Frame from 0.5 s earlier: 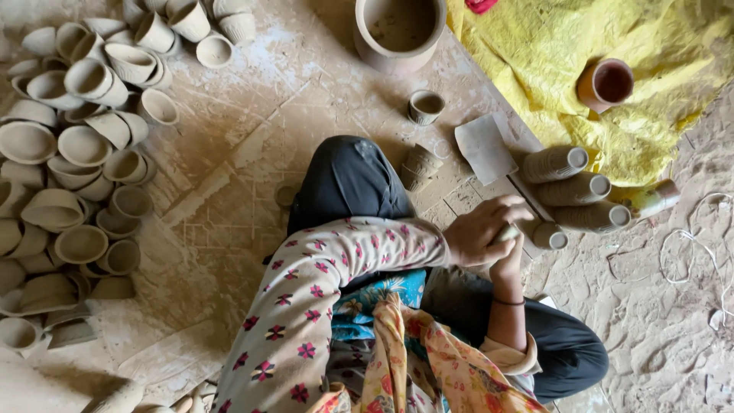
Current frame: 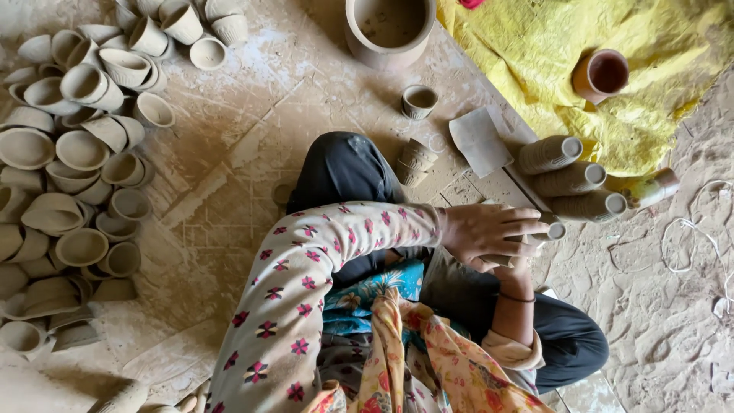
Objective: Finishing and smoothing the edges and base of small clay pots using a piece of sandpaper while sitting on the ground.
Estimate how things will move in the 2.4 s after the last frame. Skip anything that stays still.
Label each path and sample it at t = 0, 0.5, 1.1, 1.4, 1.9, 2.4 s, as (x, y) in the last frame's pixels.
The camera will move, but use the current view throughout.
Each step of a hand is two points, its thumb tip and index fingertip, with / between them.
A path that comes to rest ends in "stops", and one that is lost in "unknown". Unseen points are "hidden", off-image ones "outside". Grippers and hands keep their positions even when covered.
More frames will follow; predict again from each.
small clay pot: (502, 249) (496, 238) (493, 243) (491, 249) (492, 245) (490, 235)
left hand: (496, 267)/(539, 247) (504, 242)/(522, 219) (501, 252)/(526, 224) (485, 264)/(524, 242) (491, 262)/(529, 240) (500, 238)/(519, 218)
right hand: (509, 220)/(491, 209) (503, 222)/(494, 211) (511, 221)/(489, 213) (496, 231)/(499, 209) (485, 238)/(491, 219) (488, 227)/(483, 217)

